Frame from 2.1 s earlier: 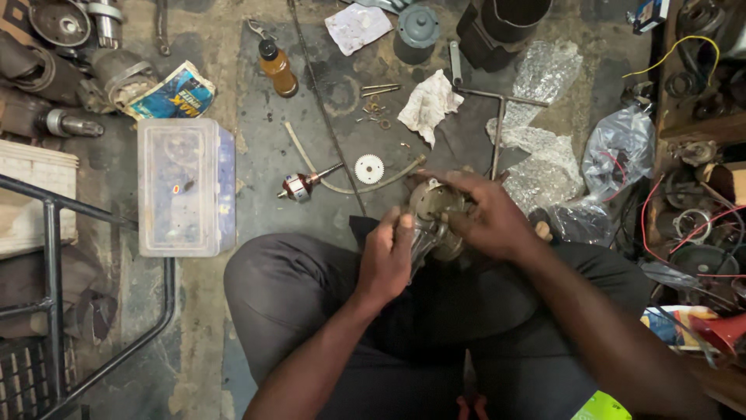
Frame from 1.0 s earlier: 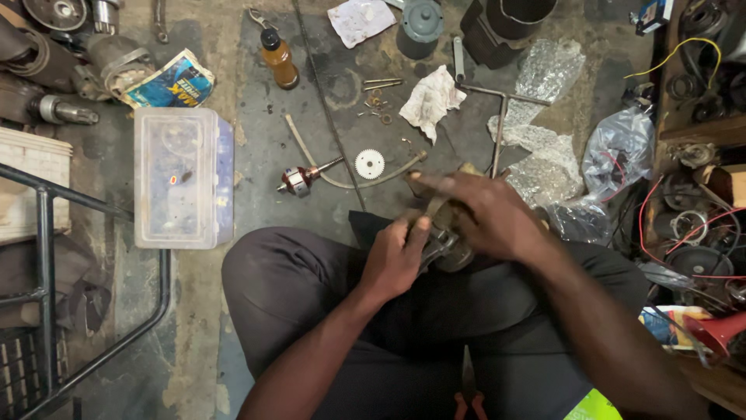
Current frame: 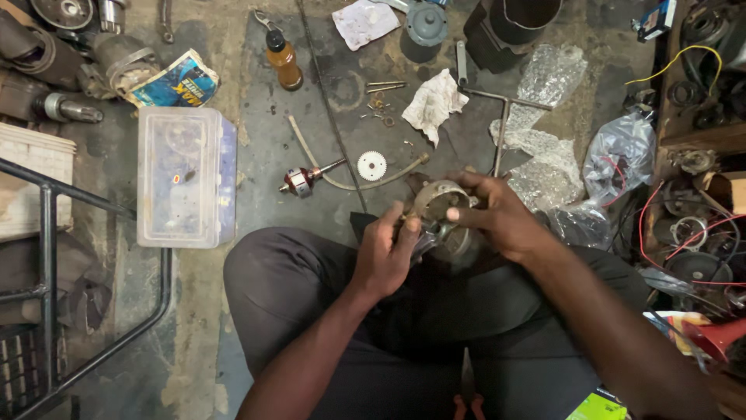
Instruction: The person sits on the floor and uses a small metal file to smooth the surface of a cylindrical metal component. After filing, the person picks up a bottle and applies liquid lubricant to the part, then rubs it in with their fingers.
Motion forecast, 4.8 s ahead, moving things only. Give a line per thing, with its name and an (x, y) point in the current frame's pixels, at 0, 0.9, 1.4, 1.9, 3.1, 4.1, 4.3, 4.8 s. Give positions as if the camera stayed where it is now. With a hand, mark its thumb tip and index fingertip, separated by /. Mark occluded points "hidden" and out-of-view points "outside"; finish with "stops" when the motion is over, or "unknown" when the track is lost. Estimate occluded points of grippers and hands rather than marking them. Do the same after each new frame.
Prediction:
cast metal gear housing: (438, 219) (421, 202) (415, 196) (424, 204) hidden (435, 231) stops
round metal gear with shaft: (443, 207) (436, 204) (433, 202) (496, 161) (420, 216) (374, 187) (427, 218) (423, 221)
amber oil bottle with black cap: (283, 61) (283, 61) (283, 61) (283, 61) (283, 61) (432, 118) (468, 159) (505, 188)
left hand: (418, 220)/(417, 221) (408, 211)/(405, 213) (407, 213)/(404, 211) (421, 219)/(410, 199) (434, 232)/(429, 210) (382, 196)/(364, 143) (442, 237)/(429, 173) (435, 242)/(421, 194)
right hand: (447, 217)/(440, 183) (423, 212)/(440, 180) (422, 208)/(436, 188) (489, 174)/(510, 151) (428, 223)/(420, 166) (428, 136)/(439, 117) (465, 160)/(466, 143) (488, 182)/(516, 143)

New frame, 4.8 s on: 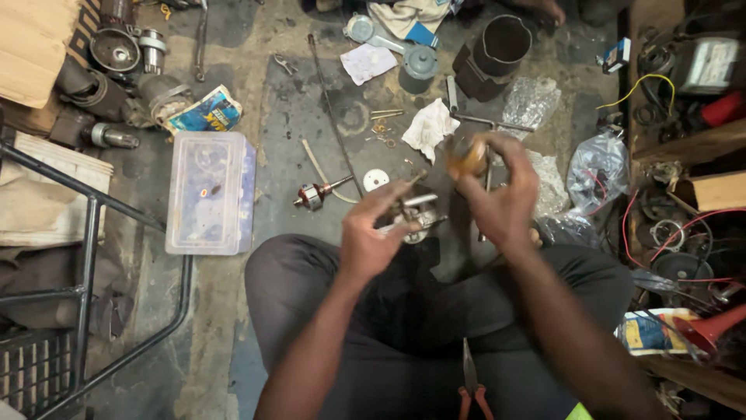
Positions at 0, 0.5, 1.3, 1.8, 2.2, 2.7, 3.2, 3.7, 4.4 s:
amber oil bottle with black cap: (471, 160) (446, 204) (436, 202) (441, 203) (442, 199) (443, 199) (446, 194) (462, 185) (446, 189)
left hand: (419, 225)/(407, 183) (421, 230)/(408, 186) (426, 231)/(407, 184) (429, 230)/(403, 184) (431, 233)/(410, 181) (428, 229)/(405, 185) (430, 228)/(405, 182) (424, 218)/(407, 184) (405, 199)/(419, 212)
right hand: (462, 173)/(482, 138) (478, 205)/(469, 178) (476, 189)/(472, 175) (487, 192)/(479, 179) (487, 190)/(481, 176) (491, 192)/(484, 183) (486, 190)/(488, 187) (498, 178)/(505, 178) (484, 181)/(487, 185)

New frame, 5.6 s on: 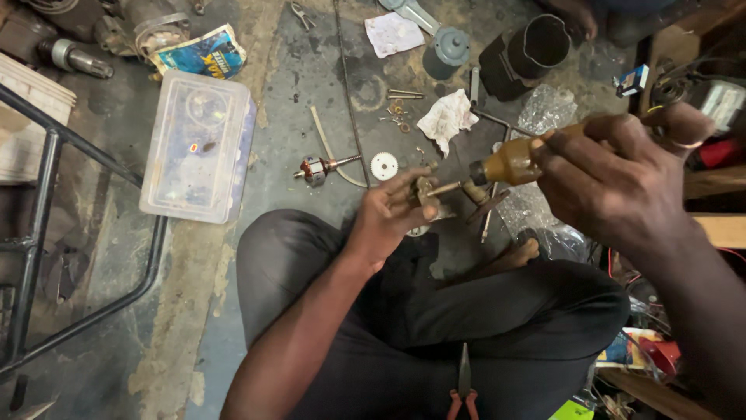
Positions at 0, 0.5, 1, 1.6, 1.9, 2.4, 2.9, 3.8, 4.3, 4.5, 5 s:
round metal gear with shaft: (427, 192) (425, 196) (430, 199) (432, 200) (438, 204) (441, 205) (434, 202) (431, 203) (429, 202) (424, 197) (410, 190)
amber oil bottle with black cap: (527, 160) (506, 176) (510, 168) (515, 176) (526, 166) (525, 166) (522, 178) (512, 185) (511, 183) hidden (515, 170)
left hand: (434, 212)/(430, 176) (436, 222)/(426, 174) (437, 223)/(431, 176) (440, 223)/(441, 177) (423, 215)/(440, 181) (422, 215)/(449, 187) (439, 227)/(436, 176) (445, 225)/(434, 178) (445, 227)/(433, 177) (439, 220)/(422, 172) (422, 207)/(411, 173)
right hand: (556, 157)/(549, 155) (535, 174)/(536, 174) (538, 176)/(544, 173) (538, 185)/(542, 171) (539, 176)/(550, 162) (532, 177)/(547, 164) (545, 184)/(541, 174) (550, 194)/(546, 190) (525, 188)/(532, 196) (524, 189)/(532, 186) (473, 181)/(483, 161)

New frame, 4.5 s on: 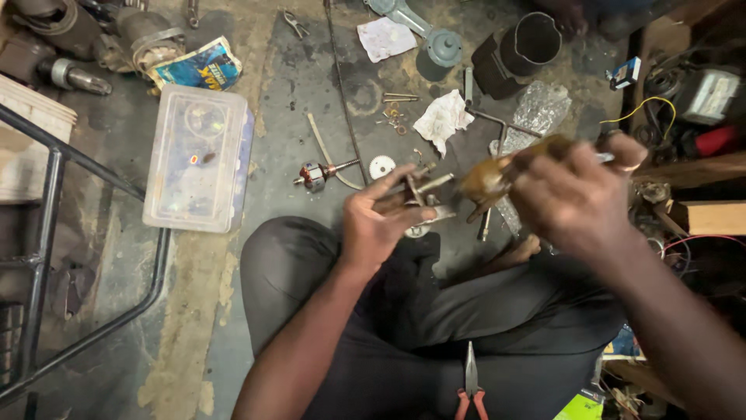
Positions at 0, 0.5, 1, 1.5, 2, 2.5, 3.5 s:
cast metal gear housing: (424, 222) (424, 222) (424, 222) (416, 218) (408, 215) (433, 206) (444, 197)
round metal gear with shaft: (416, 191) (402, 185) (406, 192) (439, 221) (525, 201) (496, 205) (466, 202)
amber oil bottle with black cap: hidden (502, 161) (507, 121) stops
left hand: (432, 214)/(413, 166) (415, 202)/(402, 167) (404, 191)/(410, 181) (443, 248)/(439, 192) (397, 235)/(388, 211) (417, 203)/(405, 215) (430, 215)/(423, 215)
right hand: (516, 178)/(523, 175) (467, 172)/(476, 151) (501, 172)/(514, 151) (466, 240)/(427, 211) (531, 214)/(532, 178) (473, 220)/(500, 185) (448, 213)/(479, 184)

